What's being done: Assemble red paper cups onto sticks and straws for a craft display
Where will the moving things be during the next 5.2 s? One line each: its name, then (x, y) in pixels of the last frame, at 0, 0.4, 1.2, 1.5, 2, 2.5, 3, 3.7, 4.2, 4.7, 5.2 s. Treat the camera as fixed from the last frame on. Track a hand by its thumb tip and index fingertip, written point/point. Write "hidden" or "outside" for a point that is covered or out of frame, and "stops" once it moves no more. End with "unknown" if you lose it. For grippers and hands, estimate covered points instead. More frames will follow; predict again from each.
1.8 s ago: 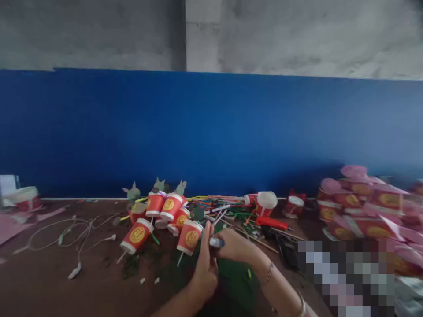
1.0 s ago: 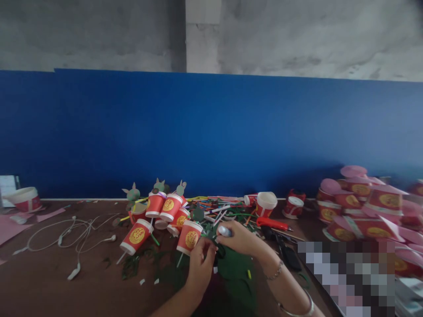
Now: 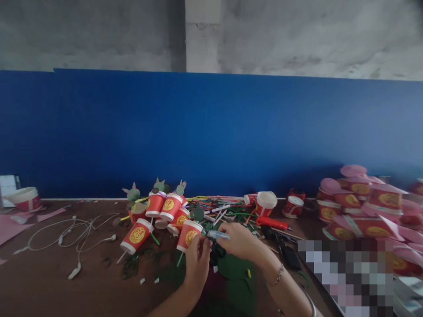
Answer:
red cup puppet with green head and straws: (189, 236) (189, 236) (189, 236) (189, 236) (189, 236) (189, 236) (189, 236) (189, 236) (194, 236) (205, 246) (201, 245)
small dark green paper disc: (206, 237) (206, 236) (209, 238) (210, 239) (212, 239) (212, 238) (209, 236) (206, 227) (209, 224) (208, 223) (203, 233)
left hand: (209, 238)/(210, 245) (208, 237)/(208, 245) (210, 243)/(212, 246) (211, 243)/(213, 247) (212, 244)/(215, 247) (211, 242)/(213, 248) (206, 240)/(208, 244) (201, 234)/(199, 226) (191, 245)/(187, 220) (202, 251)/(194, 227) (202, 248)/(191, 224)
right hand: (222, 238)/(220, 242) (220, 227)/(217, 226) (216, 237)/(214, 245) (216, 238)/(214, 247) (220, 242)/(219, 248) (218, 237)/(217, 241) (224, 236)/(221, 235) (216, 227)/(209, 228) (215, 226)/(212, 227) (212, 226)/(207, 215) (209, 233)/(201, 227)

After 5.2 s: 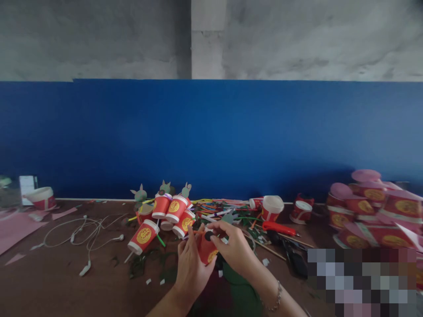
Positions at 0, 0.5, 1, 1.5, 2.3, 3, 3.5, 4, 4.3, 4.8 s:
red cup puppet with green head and straws: (207, 247) (213, 242) (215, 244) (216, 245) (217, 245) (212, 241) (203, 233) (199, 231) (198, 232) (202, 234)
left hand: (207, 250)/(197, 226) (216, 245)/(212, 222) (218, 250)/(214, 229) (219, 249)/(214, 226) (217, 250)/(213, 229) (212, 243)/(207, 226) (210, 236)/(195, 222) (205, 229)/(190, 221) (205, 229)/(190, 220) (209, 234)/(195, 220)
right hand: (214, 235)/(206, 230) (215, 234)/(208, 226) (213, 228)/(209, 229) (216, 225)/(214, 227) (215, 226)/(219, 235) (218, 228)/(213, 223) (213, 242)/(211, 238) (212, 236)/(216, 226) (219, 234)/(216, 230) (219, 227)/(210, 222)

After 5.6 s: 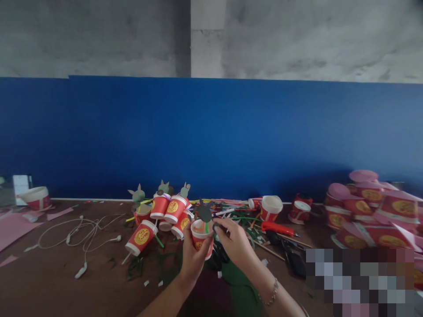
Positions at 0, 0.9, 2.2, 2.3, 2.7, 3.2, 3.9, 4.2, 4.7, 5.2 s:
left hand: (208, 235)/(195, 220) (207, 236)/(197, 220) (205, 232)/(200, 227) (204, 232)/(199, 227) (201, 230)/(196, 225) (202, 230)/(197, 224) (204, 231)/(199, 228) stops
right hand: (218, 227)/(210, 222) (219, 232)/(210, 221) (206, 258)/(205, 252) (206, 260)/(207, 262) (212, 267)/(212, 274) (212, 266)/(210, 273) (209, 262)/(207, 268) (210, 264)/(208, 271) (210, 266)/(209, 272) (209, 265)/(206, 269)

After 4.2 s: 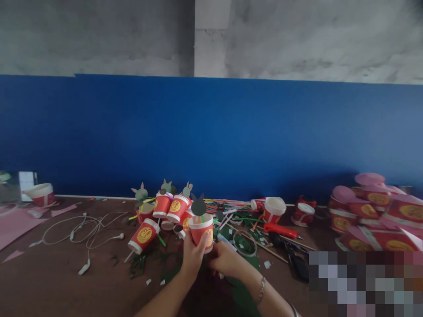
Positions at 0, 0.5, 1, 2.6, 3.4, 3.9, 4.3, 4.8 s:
red cup puppet with green head and straws: (202, 232) (200, 232) (200, 232) (208, 235) (189, 180) (174, 178) (171, 180) (171, 185)
left hand: (206, 232)/(202, 228) (204, 231)/(200, 228) (205, 230)/(200, 228) (191, 229)/(196, 224) stops
right hand: (212, 265)/(211, 271) (212, 266)/(211, 273) (212, 266)/(209, 270) (205, 234)/(208, 230) (184, 179)/(194, 182) (170, 178)/(179, 178) (166, 182)/(176, 175) (176, 184)/(180, 179)

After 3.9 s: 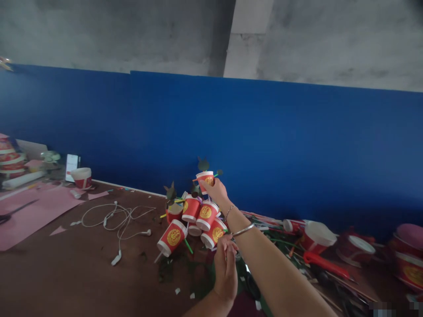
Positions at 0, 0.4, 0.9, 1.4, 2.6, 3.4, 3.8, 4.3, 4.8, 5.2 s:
red paper cup with yellow emblem: (319, 237) (319, 237) (319, 237) (320, 237) (238, 246) (228, 263) (235, 267) (231, 251) (239, 257) (236, 255)
black-handled scissors: (249, 280) (249, 280) (249, 280) (249, 280) (249, 280) (265, 263) (256, 304) (279, 297) outside (287, 315)
left hand: (230, 245)/(235, 240) (230, 244)/(235, 241) (229, 243)/(233, 240) (238, 251)/(237, 243) (251, 257)/(236, 234) (235, 265)/(228, 244) (252, 291)/(242, 258) (244, 262)/(232, 241) (252, 275)/(241, 246) (247, 266)/(237, 243)
right hand: (202, 181)/(210, 183) (198, 185)/(206, 179) (207, 188)/(210, 184) (300, 221)/(296, 217) (267, 259)/(255, 248) (261, 275)/(263, 244) (247, 284)/(244, 268) (270, 268)/(264, 246) (267, 283)/(254, 257) (271, 279)/(261, 253)

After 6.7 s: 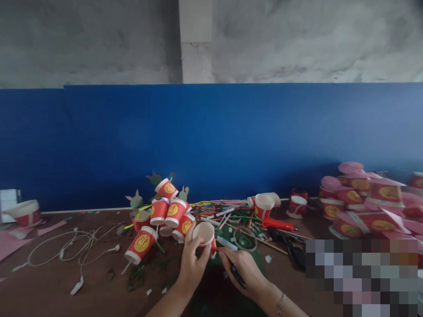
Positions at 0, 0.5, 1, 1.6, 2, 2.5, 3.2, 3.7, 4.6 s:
right hand: (221, 252)/(217, 259) (221, 254)/(225, 270) (221, 253)/(226, 270) (221, 254)/(226, 270) (218, 254)/(225, 275) (219, 256)/(224, 275) (217, 257)/(223, 275) (220, 253)/(219, 279) (217, 258)/(223, 275)

